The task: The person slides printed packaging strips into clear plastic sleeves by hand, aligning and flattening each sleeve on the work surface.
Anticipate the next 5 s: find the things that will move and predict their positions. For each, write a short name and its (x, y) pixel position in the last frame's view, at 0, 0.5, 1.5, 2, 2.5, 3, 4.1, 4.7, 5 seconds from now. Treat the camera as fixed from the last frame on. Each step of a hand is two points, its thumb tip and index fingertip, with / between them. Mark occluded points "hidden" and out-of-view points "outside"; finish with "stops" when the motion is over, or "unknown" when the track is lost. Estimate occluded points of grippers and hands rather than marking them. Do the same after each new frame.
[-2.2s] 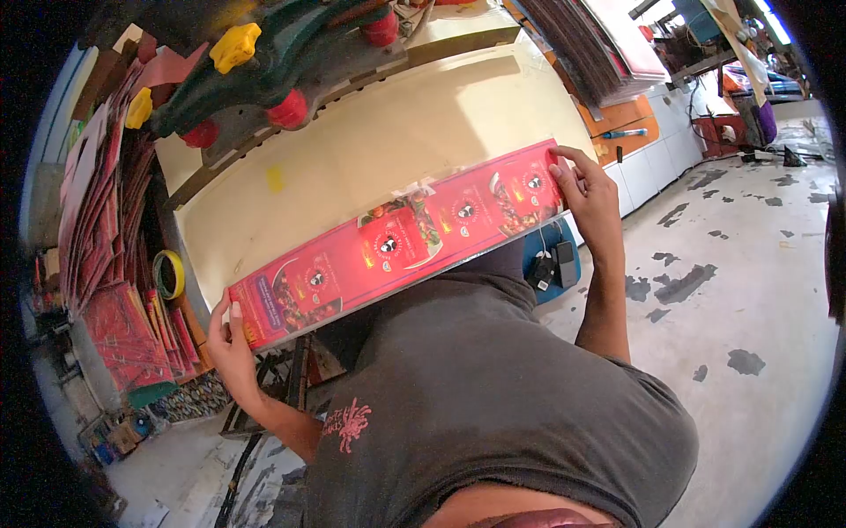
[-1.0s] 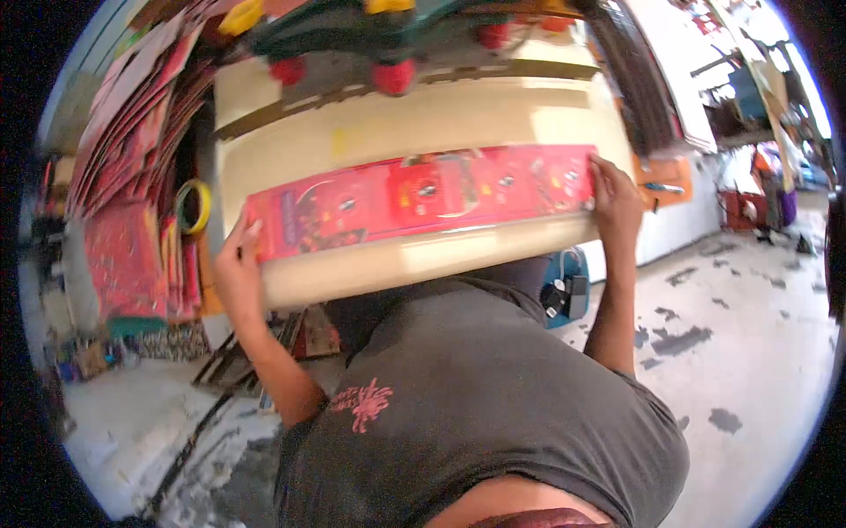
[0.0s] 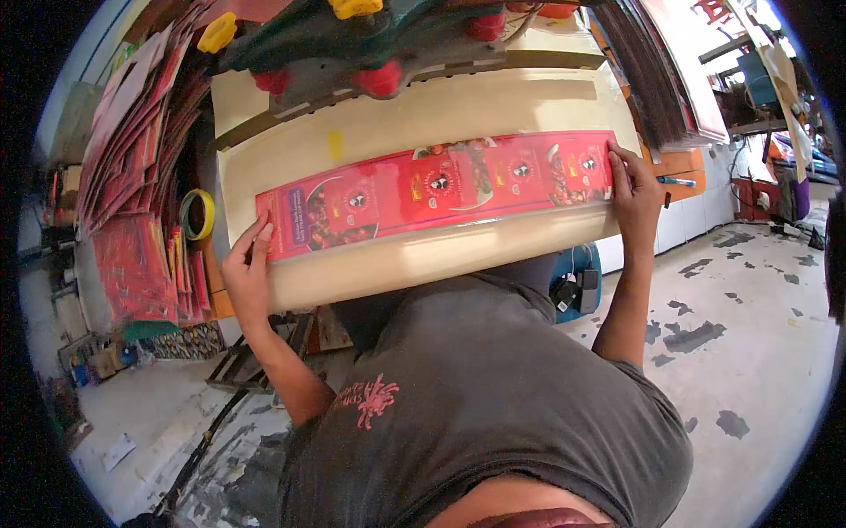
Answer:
red printed packaging strip in clear plastic sleeve: (436, 186) (439, 190) (427, 155) (429, 120) (426, 119) (408, 122) (411, 128) (418, 123) (418, 123)
left hand: (264, 228)/(255, 213) (265, 232)/(259, 219) (264, 237)/(253, 224) (261, 169)/(255, 166) (255, 169)/(250, 165) (245, 174)/(241, 171) (240, 184)/(238, 177) (244, 176)/(240, 170) (242, 177)/(240, 169)
right hand: (614, 158)/(613, 147) (610, 163)/(609, 154) (585, 107)/(585, 99) (600, 100)/(598, 97) (594, 94)/(592, 89) (588, 92)/(589, 86) (588, 96)/(587, 89) stops

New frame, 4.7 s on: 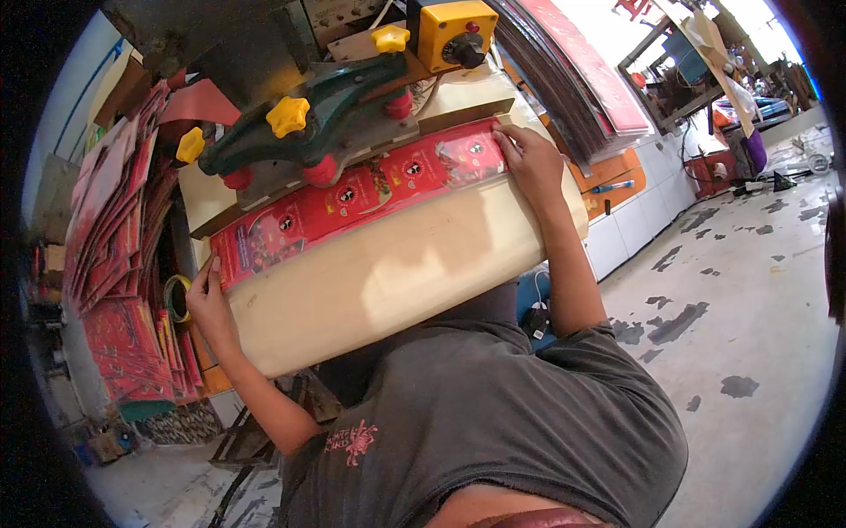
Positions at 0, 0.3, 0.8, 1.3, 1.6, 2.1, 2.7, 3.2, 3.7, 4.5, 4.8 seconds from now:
left hand: (215, 259)/(211, 255) (214, 260)/(211, 254) (214, 262)/(212, 256) (215, 265)/(212, 257) (216, 268)/(213, 263) (253, 303)/(235, 287) (316, 284)/(296, 261) (315, 285)/(299, 264) (316, 284)/(299, 264) (319, 285)/(304, 262) (319, 285)/(305, 262)
right hand: (497, 135)/(499, 130) (498, 134)/(499, 131) (499, 136)/(500, 130) (500, 135)/(500, 131) (498, 136)/(499, 131) (483, 187)/(485, 165) (425, 238)/(424, 210) (426, 238)/(422, 210) (425, 238)/(424, 209) (431, 241)/(427, 209) (430, 242)/(428, 216)

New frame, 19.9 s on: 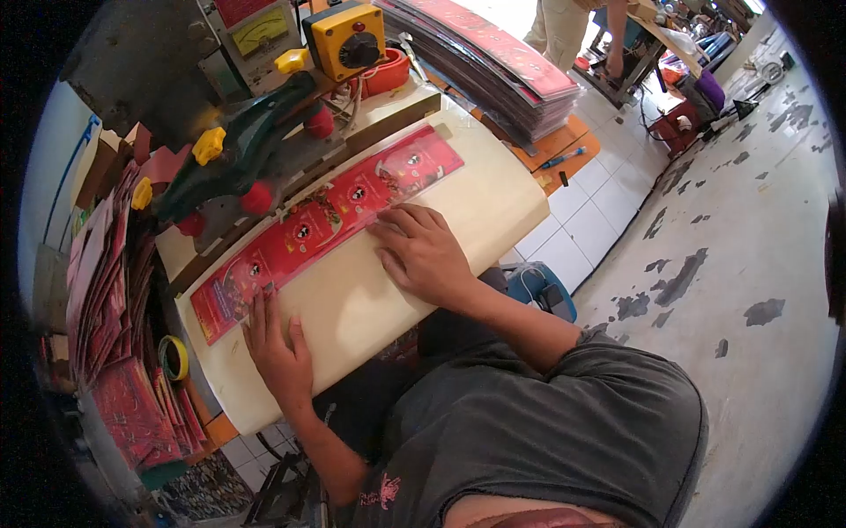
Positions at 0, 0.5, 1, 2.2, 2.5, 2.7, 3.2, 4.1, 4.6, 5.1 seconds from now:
right hand: (384, 252)/(375, 226) (386, 253)/(377, 224) (464, 164)/(470, 139) (437, 129)/(450, 138) (440, 128)/(450, 136) (442, 127)/(452, 135) (444, 127)/(451, 137) (448, 128)/(449, 141) (449, 126)/(447, 138) (444, 129)/(451, 147)

